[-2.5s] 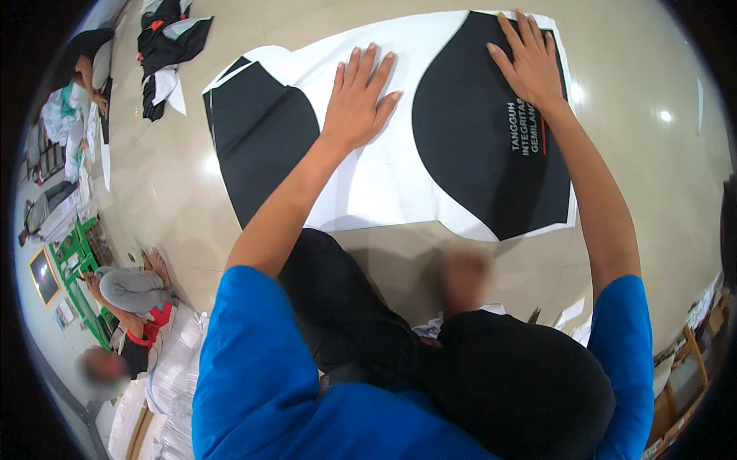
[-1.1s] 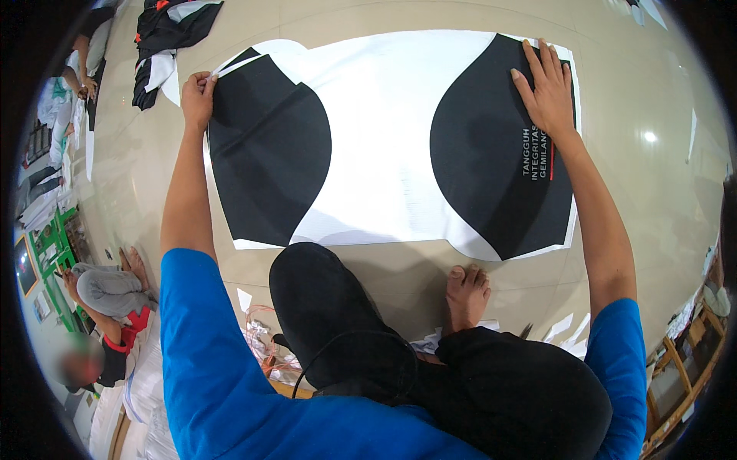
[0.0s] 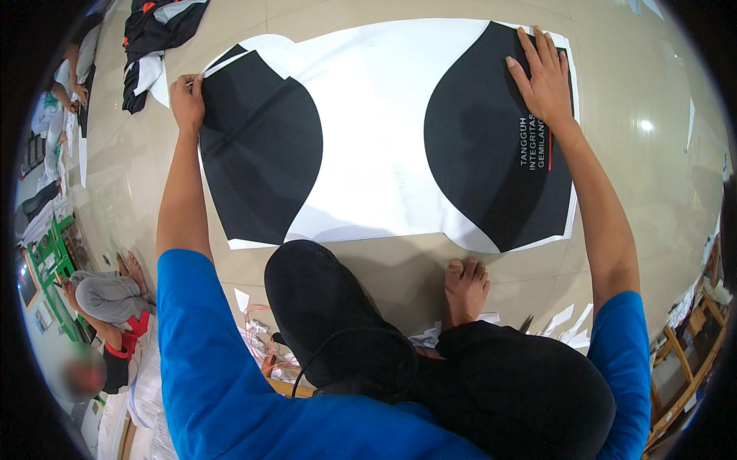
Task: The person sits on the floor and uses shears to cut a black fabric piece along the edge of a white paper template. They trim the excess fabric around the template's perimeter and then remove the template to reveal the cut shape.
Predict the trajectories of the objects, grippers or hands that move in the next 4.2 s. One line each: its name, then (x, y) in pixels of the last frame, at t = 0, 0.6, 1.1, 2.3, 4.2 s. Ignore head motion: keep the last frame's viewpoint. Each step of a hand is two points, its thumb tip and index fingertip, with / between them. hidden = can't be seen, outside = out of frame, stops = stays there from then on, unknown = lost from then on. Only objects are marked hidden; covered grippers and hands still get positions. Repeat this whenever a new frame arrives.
left hand: (201, 73)/(196, 77) (189, 75)/(185, 77) (185, 80)/(182, 79) (191, 70)/(184, 73) (460, 244)/(475, 225)

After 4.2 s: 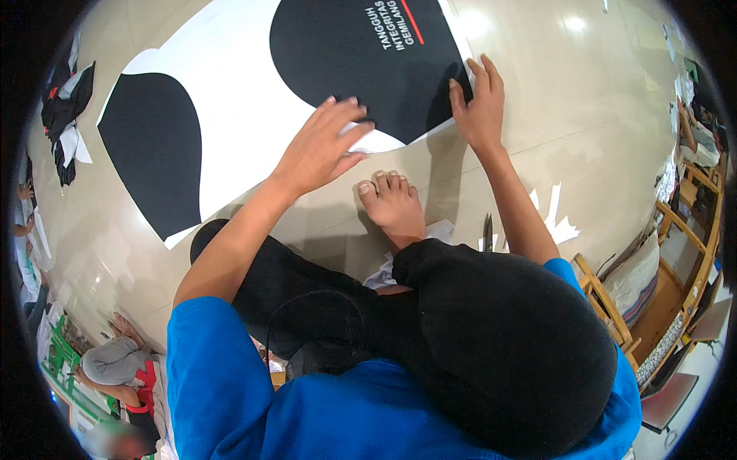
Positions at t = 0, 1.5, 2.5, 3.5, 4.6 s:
left hand: (362, 154)/(368, 128) (357, 135)/(356, 129) (357, 134)/(355, 126) (357, 135)/(355, 127) (363, 141)/(367, 125)
right hand: (453, 82)/(470, 60) (478, 98)/(480, 100) (442, 110)/(438, 129) (428, 106)/(418, 122) (472, 85)/(471, 91)

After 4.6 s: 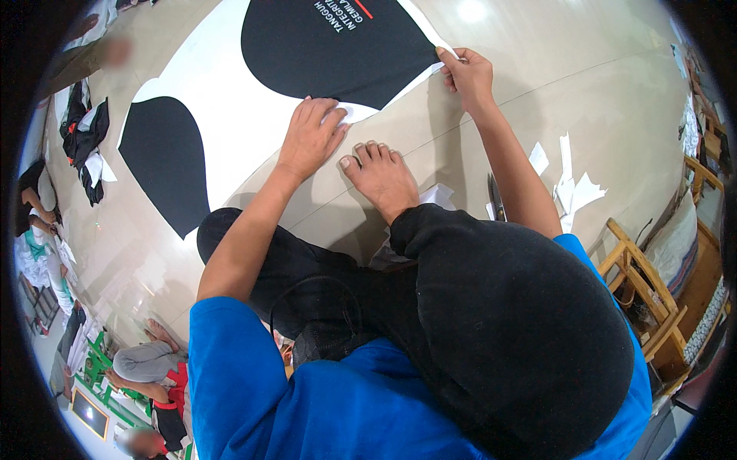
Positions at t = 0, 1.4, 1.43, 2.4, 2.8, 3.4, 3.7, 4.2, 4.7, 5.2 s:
left hand: (342, 125)/(343, 110) (357, 132)/(370, 108) (358, 133)/(370, 107) (292, 85)/(260, 67) (284, 82)/(249, 68) (270, 86)/(234, 76) (308, 114)/(288, 97) (331, 124)/(321, 115) (347, 120)/(340, 120) (346, 111)/(343, 111)
right hand: (437, 50)/(441, 58) (384, 62)/(406, 30) (381, 60)/(402, 28) outside outside (364, 167)/(360, 157) (364, 168)/(355, 157) (354, 191)/(342, 183) (357, 180)/(360, 172) (360, 191)/(366, 182)

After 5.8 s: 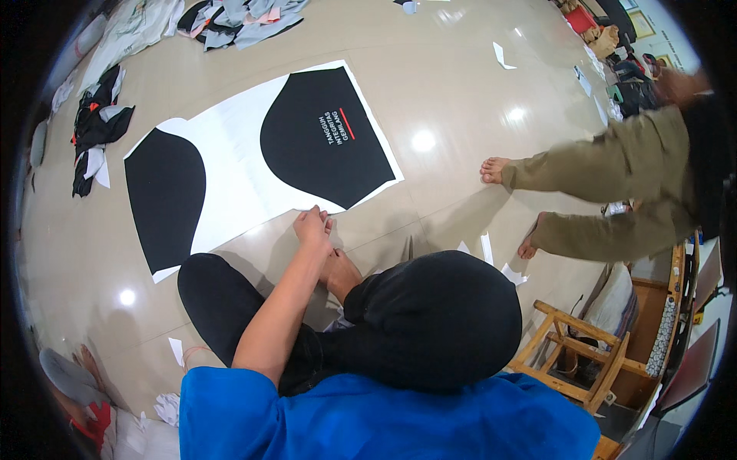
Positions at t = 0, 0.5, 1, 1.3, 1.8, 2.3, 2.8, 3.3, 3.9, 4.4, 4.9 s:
black-handled shears: (409, 250) (388, 244) (379, 236) (376, 235) (377, 234) (378, 233) (379, 231) (380, 229) (374, 223) (375, 222) (379, 222)
left hand: (316, 206)/(312, 208) (338, 205)/(344, 212) (343, 208)/(347, 215) stops
right hand: (322, 281)/(332, 274) (386, 262)/(394, 269) (381, 249)/(389, 256) (378, 247)/(387, 252) (378, 245)/(389, 251) (381, 244)/(391, 248) (385, 242)/(398, 245) (385, 240)/(396, 243) (375, 234)/(387, 238) (378, 233)/(393, 235) (380, 232)/(394, 233)

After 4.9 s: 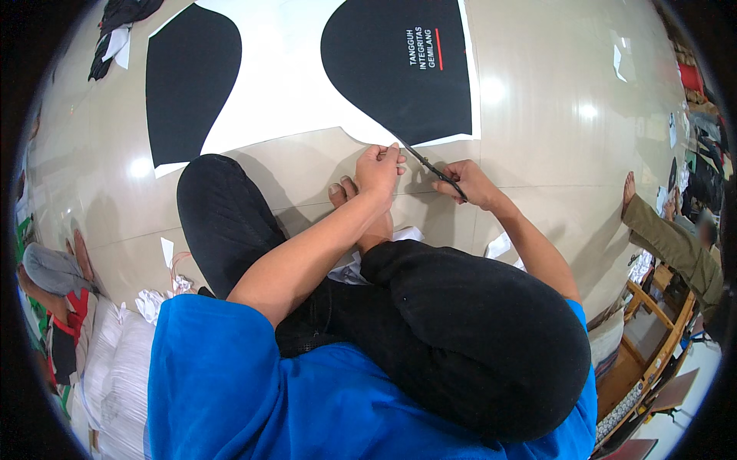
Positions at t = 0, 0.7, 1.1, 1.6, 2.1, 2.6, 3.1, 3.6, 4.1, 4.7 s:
black-handled shears: (432, 168) (421, 157) (423, 155) (422, 152) (415, 147) (413, 147) (405, 142) (405, 143) (392, 133) (388, 134)
right hand: (432, 185)/(446, 191) (421, 175)/(436, 180) (425, 174)/(439, 179) (420, 171)/(438, 175) (414, 165)/(431, 169) (414, 166)/(431, 170) (402, 157)/(422, 163) (403, 160)/(422, 164) (387, 148)/(402, 155) (384, 150)/(403, 157)

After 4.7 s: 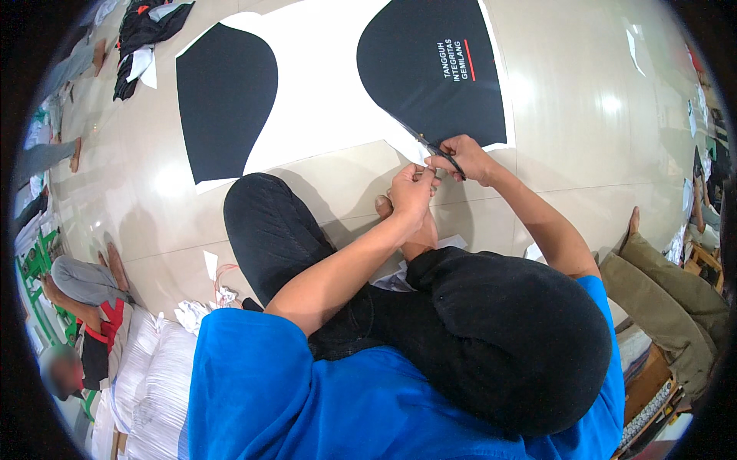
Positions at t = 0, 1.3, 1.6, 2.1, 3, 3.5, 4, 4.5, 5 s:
black-handled shears: (428, 145) (412, 139) (412, 134) (412, 136) (398, 127) (396, 134) (388, 130) (386, 126) (382, 127)
left hand: (432, 167)/(434, 173) (428, 174)/(427, 185) (427, 171)/(427, 180) (425, 170)/(424, 180) (408, 178)/(407, 187) (403, 184)/(402, 193) (365, 167)/(360, 163) (363, 155)/(358, 156) (347, 144)/(338, 151)
right hand: (426, 161)/(443, 167) (410, 156)/(428, 165) (409, 153)/(428, 162) (410, 154)/(425, 163) (395, 145)/(410, 156) (390, 149)/(403, 162) (381, 144)/(393, 161) (376, 137)/(389, 153) (373, 141)/(387, 158)

